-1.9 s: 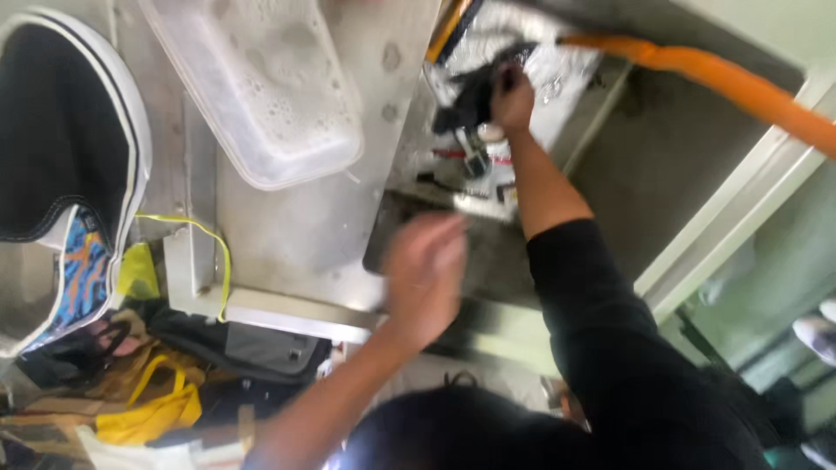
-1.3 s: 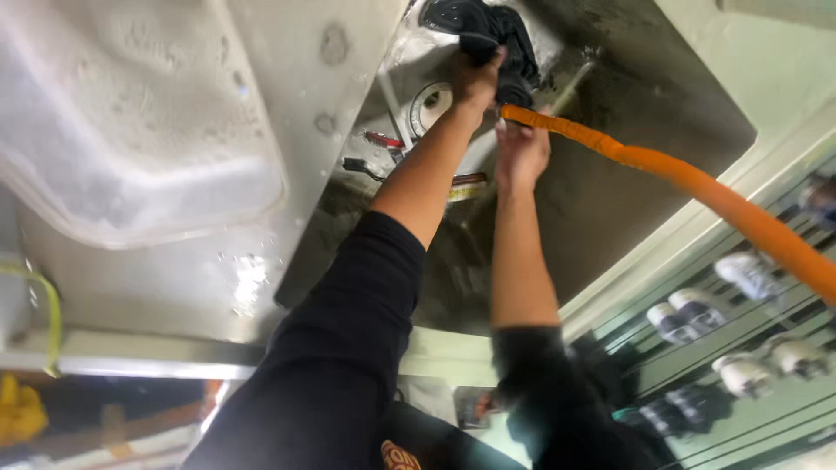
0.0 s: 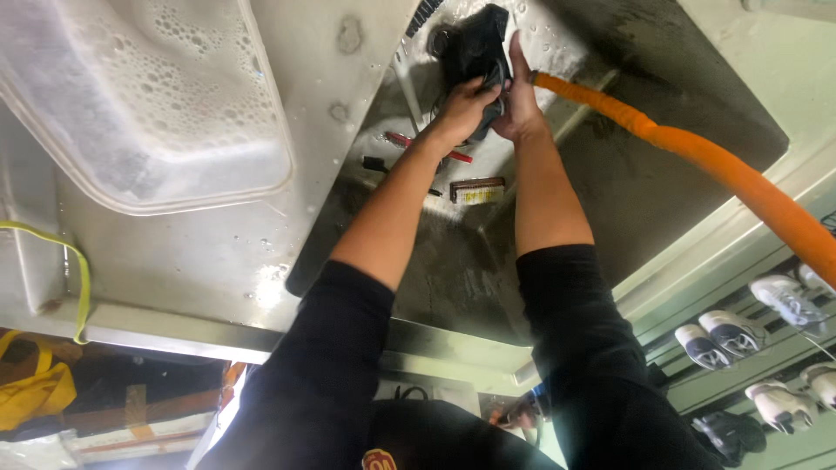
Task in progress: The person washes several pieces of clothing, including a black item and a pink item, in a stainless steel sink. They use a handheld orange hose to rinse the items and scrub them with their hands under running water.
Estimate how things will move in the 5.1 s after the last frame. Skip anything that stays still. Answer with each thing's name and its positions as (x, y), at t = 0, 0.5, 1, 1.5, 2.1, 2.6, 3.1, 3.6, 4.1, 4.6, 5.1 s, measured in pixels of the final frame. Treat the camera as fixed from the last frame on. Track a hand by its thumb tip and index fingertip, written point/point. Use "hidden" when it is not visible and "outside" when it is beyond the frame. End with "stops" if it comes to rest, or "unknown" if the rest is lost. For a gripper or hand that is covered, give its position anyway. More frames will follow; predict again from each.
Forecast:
black cloth garment: (475, 55) (526, 74) (480, 58) (487, 59) (488, 67) (485, 115) (507, 83) (505, 59) (488, 46) (487, 52) (464, 134)
left hand: (500, 94)/(506, 97) (474, 128)/(490, 107) (425, 91)/(426, 71) (493, 83)/(485, 80) (496, 110)/(488, 108) (484, 157)/(464, 179) (496, 54)/(496, 71) (496, 91)/(510, 65) (490, 135)/(493, 108) (450, 109)/(453, 101) (452, 102)/(458, 101)
right hand: (510, 43)/(473, 60) (589, 73)/(578, 57) (540, 131)/(561, 99) (525, 134)/(539, 120) (497, 92)/(487, 96) (519, 29)/(505, 47) (546, 105)/(536, 113) (514, 60)/(497, 64) (499, 44)/(483, 53) (473, 67)/(479, 71) (479, 140)/(454, 160)

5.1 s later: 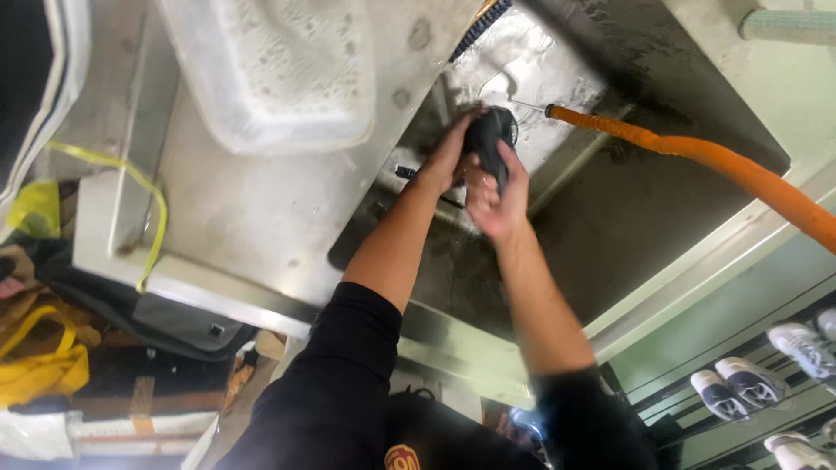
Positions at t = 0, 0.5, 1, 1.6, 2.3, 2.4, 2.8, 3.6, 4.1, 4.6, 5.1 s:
black cloth garment: (490, 141) (528, 233) (562, 317) outside (538, 394) (587, 438) outside hidden hidden hidden hidden
left hand: (481, 114)/(486, 115) (571, 236)/(551, 217) (634, 290)/(574, 243) outside/(735, 422) (674, 399)/(601, 346) outside/(663, 463) outside (532, 293)/(513, 274) (514, 289)/(500, 274) (493, 278)/(477, 262) (442, 330)/(429, 312)
right hand: (504, 144)/(480, 160) (496, 244)/(492, 269) (523, 297)/(511, 307) outside (510, 383)/(527, 366) (521, 413)/(530, 403) outside (458, 364)/(458, 361) (454, 383)/(457, 361) (441, 374)/(451, 352) (417, 372)/(429, 359)

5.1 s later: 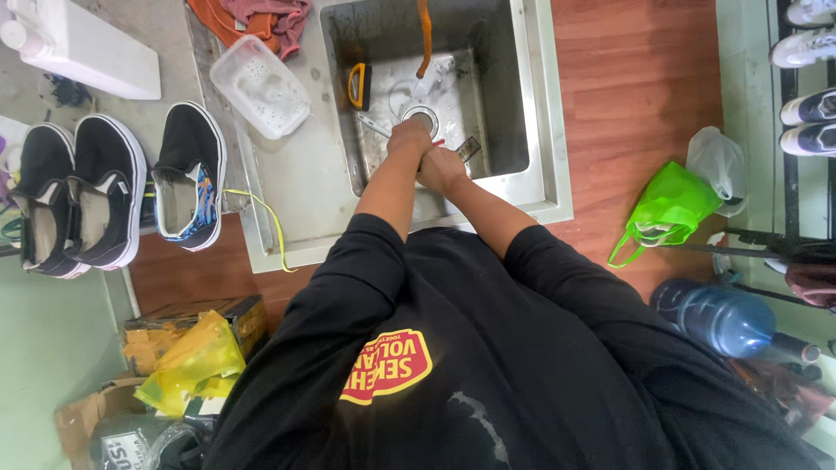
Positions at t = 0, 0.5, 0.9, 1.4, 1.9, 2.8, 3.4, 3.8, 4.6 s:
black cloth garment: hidden (466, 127) (472, 141) (487, 192) (475, 189) (485, 174) (451, 117) (436, 61) (410, 2)
left hand: (423, 136)/(414, 140) (433, 133)/(440, 116) (466, 215)/(467, 199) (417, 322)/(405, 331) (377, 345)/(379, 348) (324, 384)/(329, 355) (394, 198)/(382, 184) (426, 39)/(421, 59) (425, 21)/(405, 29)
right hand: (420, 167)/(427, 166) (472, 135)/(476, 131) (474, 151)/(478, 143) (489, 187)/(495, 185) (492, 188)/(490, 186) (495, 180)/(497, 159) (457, 131)/(456, 129) (464, 61)/(454, 64) (425, 7)/(422, 5)

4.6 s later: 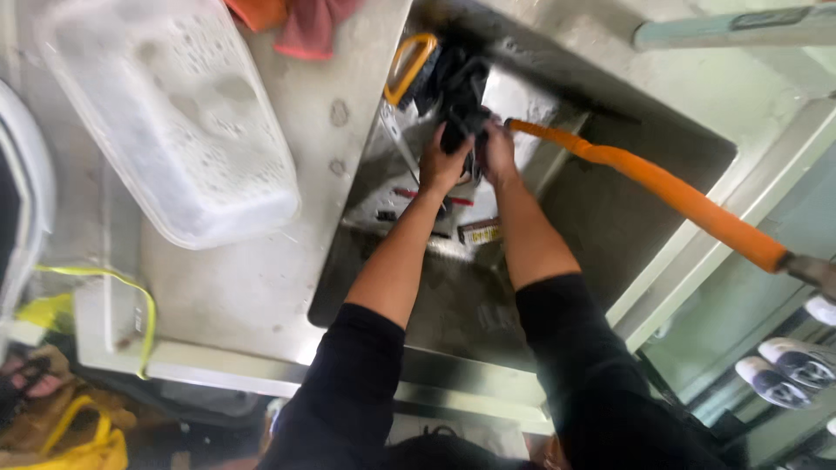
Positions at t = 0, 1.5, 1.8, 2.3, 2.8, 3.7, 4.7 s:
black cloth garment: (461, 98) (494, 144) (466, 142) (462, 131) (463, 128) (447, 96) (472, 109)
left hand: (474, 135)/(445, 125) (458, 185)/(446, 191) (444, 169)/(435, 159) (470, 160)/(462, 176) (461, 132)/(446, 167) (466, 138)/(468, 151) (495, 129)/(461, 107)
right hand: (481, 112)/(477, 105) (528, 88)/(522, 96) (539, 126)/(541, 115) (456, 122)/(452, 114) (469, 126)/(462, 127) (487, 113)/(486, 106) (506, 135)/(496, 129)

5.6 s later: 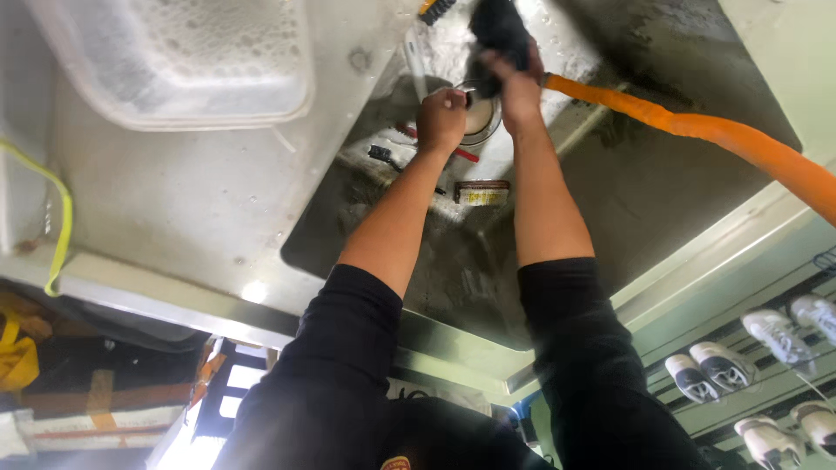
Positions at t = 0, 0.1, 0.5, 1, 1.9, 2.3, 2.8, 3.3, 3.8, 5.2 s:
black cloth garment: (498, 39) (515, 30) (498, 133) (551, 428) (401, 257) (409, 239) (523, 442) (478, 258) (415, 267) hidden
left hand: (458, 93)/(465, 101) (452, 99)/(463, 111) (434, 144)/(432, 149) (629, 310)/(630, 306) (435, 228)/(409, 190) (427, 157)/(384, 140) (565, 424)/(606, 314) (523, 191)/(510, 178) (430, 197)/(418, 187) (526, 239)/(501, 220)
right hand: (486, 55)/(508, 33) (516, 43)/(517, 42) (524, 123)/(511, 146) outside (397, 296)/(399, 291) (393, 304)/(413, 287) (551, 469)/outside (458, 319)/(452, 302) (405, 323)/(419, 311) (454, 347)/(451, 327)

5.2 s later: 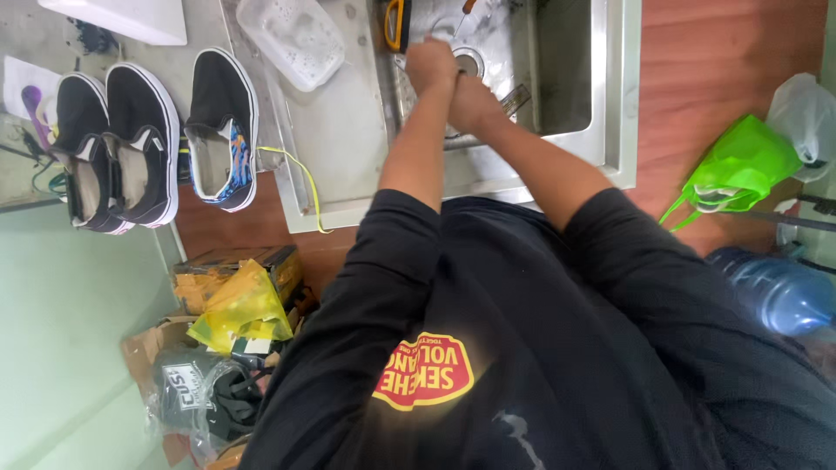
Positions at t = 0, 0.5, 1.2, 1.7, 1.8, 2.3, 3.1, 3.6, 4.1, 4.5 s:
black cloth garment: hidden (466, 87) (452, 71) (413, 83) (406, 85) (373, 95) outside outside hidden hidden
pink cloth: outside outside outside outside outside outside outside outside (423, 52) (424, 40)
left hand: (430, 35)/(434, 51) (427, 54)/(439, 70) outside/(456, 41) (416, 89)/(420, 100) (408, 94)/(412, 104) (366, 94)/(364, 99) (207, 17)/outside outside unknown
right hand: (446, 100)/(451, 105) (461, 97)/(455, 55) (451, 88)/(450, 94) (396, 156)/(408, 150) (389, 154)/(403, 152) (371, 130)/(380, 100) outside outside (436, 23)/(430, 8) (432, 72)/(422, 39)

